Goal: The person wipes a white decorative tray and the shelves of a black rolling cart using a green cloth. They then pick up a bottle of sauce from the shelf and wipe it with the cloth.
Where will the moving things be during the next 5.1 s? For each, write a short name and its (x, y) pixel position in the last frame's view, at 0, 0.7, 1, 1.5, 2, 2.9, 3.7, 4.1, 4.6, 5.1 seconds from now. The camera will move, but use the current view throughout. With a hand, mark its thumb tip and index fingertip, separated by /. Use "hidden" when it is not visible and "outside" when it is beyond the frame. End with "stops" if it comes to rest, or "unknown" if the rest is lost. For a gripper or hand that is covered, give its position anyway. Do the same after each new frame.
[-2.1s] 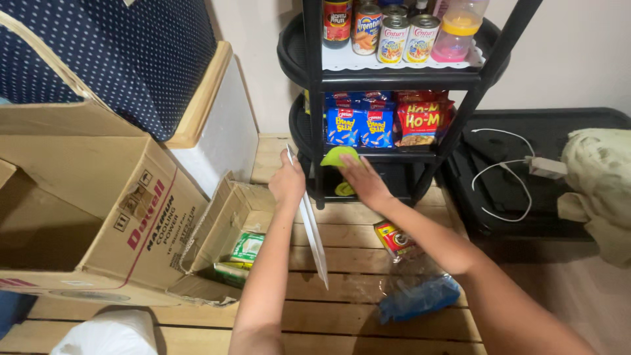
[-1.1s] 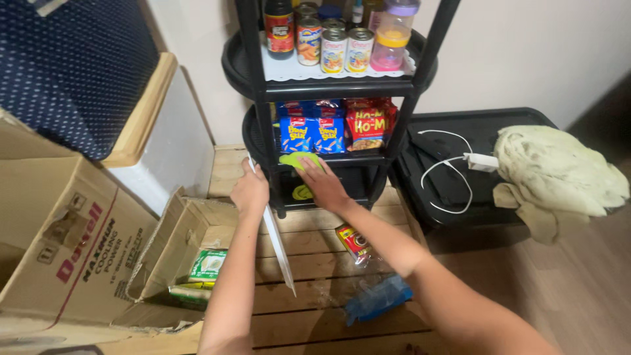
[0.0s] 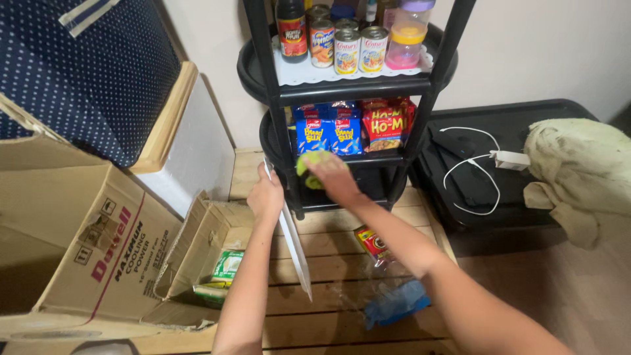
green cloth: (312, 165) (365, 163) (390, 163) (360, 166) (278, 130) (279, 131) (287, 148) (279, 141) (285, 141) (320, 79)
right hand: (323, 175)/(306, 157) (377, 178)/(357, 163) (403, 178)/(383, 162) (370, 164)/(369, 148) (287, 142)/(284, 112) (287, 136)/(290, 105) (300, 163)/(294, 125) (292, 164)/(276, 142) (302, 163)/(283, 141) (331, 88)/(342, 49)

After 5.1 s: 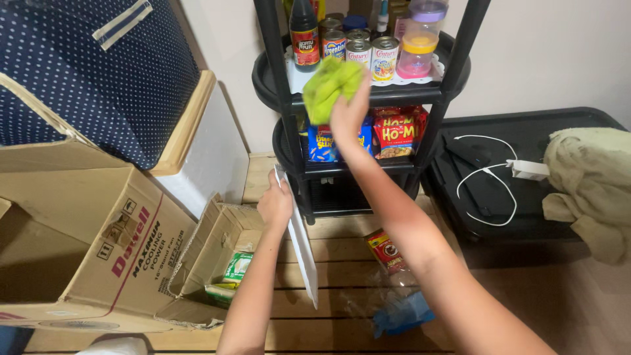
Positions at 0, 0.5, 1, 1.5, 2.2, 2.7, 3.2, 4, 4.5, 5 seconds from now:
green cloth: (331, 89) (303, 107) (373, 96) (416, 95) outside (447, 60) (433, 82) (265, 15) (271, 70) (272, 20)
white decorative tray: (300, 238) (299, 238) (300, 236) (299, 238) (289, 203) (284, 201) (281, 200) (281, 208) (280, 212) (282, 214)
left hand: (283, 181)/(272, 169) (283, 180)/(272, 168) (283, 179)/(272, 168) (283, 181)/(271, 170) (249, 149)/(242, 147) (246, 146)/(238, 139) (244, 149)/(233, 139) stops
right hand: (342, 98)/(353, 61) (314, 120)/(298, 94) (385, 112)/(371, 91) (427, 125)/(420, 99) (465, 19)/outside (442, 79)/(486, 24) (422, 96)/(459, 52) (262, 30)/outside (271, 81)/(279, 46) (277, 34)/outside

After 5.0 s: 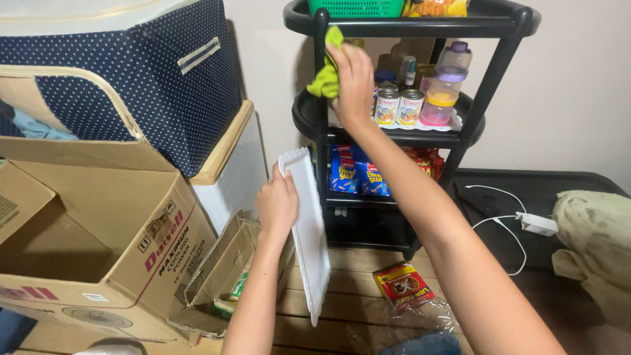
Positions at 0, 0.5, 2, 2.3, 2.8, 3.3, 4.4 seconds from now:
green cloth: (327, 71) (315, 124) (353, 148) (391, 148) (447, 157) (421, 153) (360, 148)
left hand: (287, 173)/(278, 160) (287, 174)/(279, 162) (292, 176)/(285, 165) (293, 176)/(286, 166) (295, 177)/(288, 168) (297, 176)/(288, 166) (308, 171)/(300, 157)
right hand: (328, 82)/(330, 47) (329, 148)/(309, 122) (364, 175)/(353, 136) (401, 180)/(389, 140) (448, 189)/(447, 149) (416, 185)/(419, 143) (372, 179)/(352, 143)

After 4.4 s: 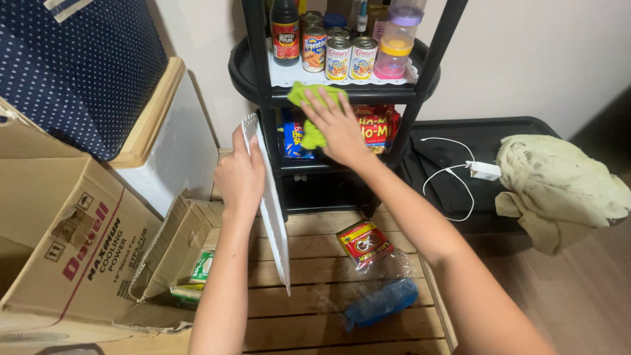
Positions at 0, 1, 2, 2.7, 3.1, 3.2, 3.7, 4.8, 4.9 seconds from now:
green cloth: (313, 106) (404, 113) (421, 107) (406, 116) (382, 99) (373, 99) (326, 101) (337, 110) (351, 108)
left hand: (254, 140)/(241, 124) (265, 139)/(252, 121) (270, 141)/(255, 123) (270, 141)/(255, 123) (268, 141)/(253, 123) (267, 141)/(253, 123) (264, 142)/(250, 125) (254, 142)/(242, 124) (254, 141)/(242, 124)
right hand: (329, 140)/(303, 101) (409, 141)/(407, 99) (426, 125)/(443, 85) (406, 143)/(414, 102) (375, 136)/(382, 93) (367, 135)/(373, 94) (326, 140)/(324, 95) (350, 144)/(334, 104) (361, 144)/(348, 103)

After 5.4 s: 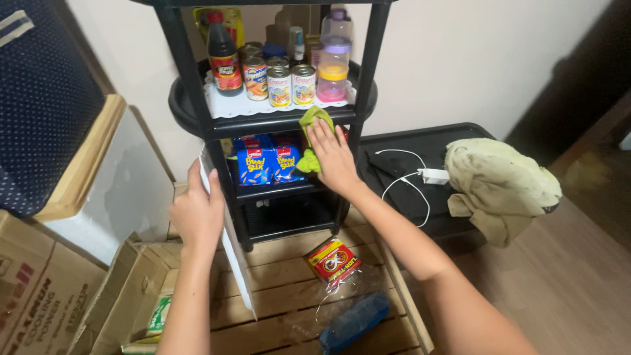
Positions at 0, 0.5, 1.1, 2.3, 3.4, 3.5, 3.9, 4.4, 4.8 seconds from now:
green cloth: (313, 134) (280, 133) (249, 140) (205, 68) (161, 42) (159, 39) (192, 107) (177, 64) (197, 125)
white decorative tray: (232, 237) (230, 235) (227, 230) (218, 235) (219, 235) (220, 234) (220, 236) stops
left hand: (214, 173)/(198, 157) (214, 172)/(198, 157) (203, 177)/(189, 163) (193, 176)/(183, 160) (196, 176)/(184, 158) (197, 176)/(185, 159) stops
right hand: (323, 168)/(310, 126) (293, 171)/(276, 127) (267, 174)/(246, 134) (211, 74)/(223, 35) (170, 57)/(146, 23) (174, 58)/(148, 25) (212, 127)/(185, 107) (186, 82)/(184, 22) (213, 129)/(202, 87)

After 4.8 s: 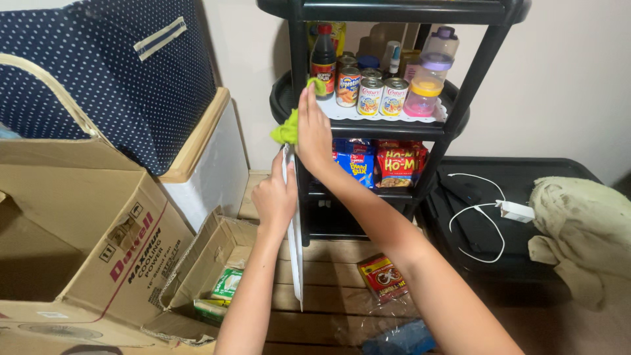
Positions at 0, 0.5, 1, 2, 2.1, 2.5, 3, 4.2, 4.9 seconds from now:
green cloth: (293, 120) (332, 138) (391, 143) (348, 138) (362, 142) (413, 145) (482, 70) (433, 153) (414, 186)
white decorative tray: (295, 225) (296, 219) (295, 222) (300, 227) (300, 227) (300, 227) (308, 230) (311, 232) (305, 238)
left hand: (291, 165)/(282, 151) (289, 166)/(281, 151) (292, 169)/(285, 154) (301, 168)/(292, 154) (301, 169)/(292, 155) (302, 169)/(292, 155) (307, 167)/(296, 152) (308, 170)/(296, 156) (303, 172)/(292, 159)
right hand: (304, 126)/(306, 88) (342, 151)/(328, 123) (398, 160)/(387, 136) (363, 156)/(345, 130) (377, 157)/(360, 131) (420, 161)/(414, 132) (467, 85)/(519, 51) (427, 163)/(454, 136) (413, 192)/(428, 172)

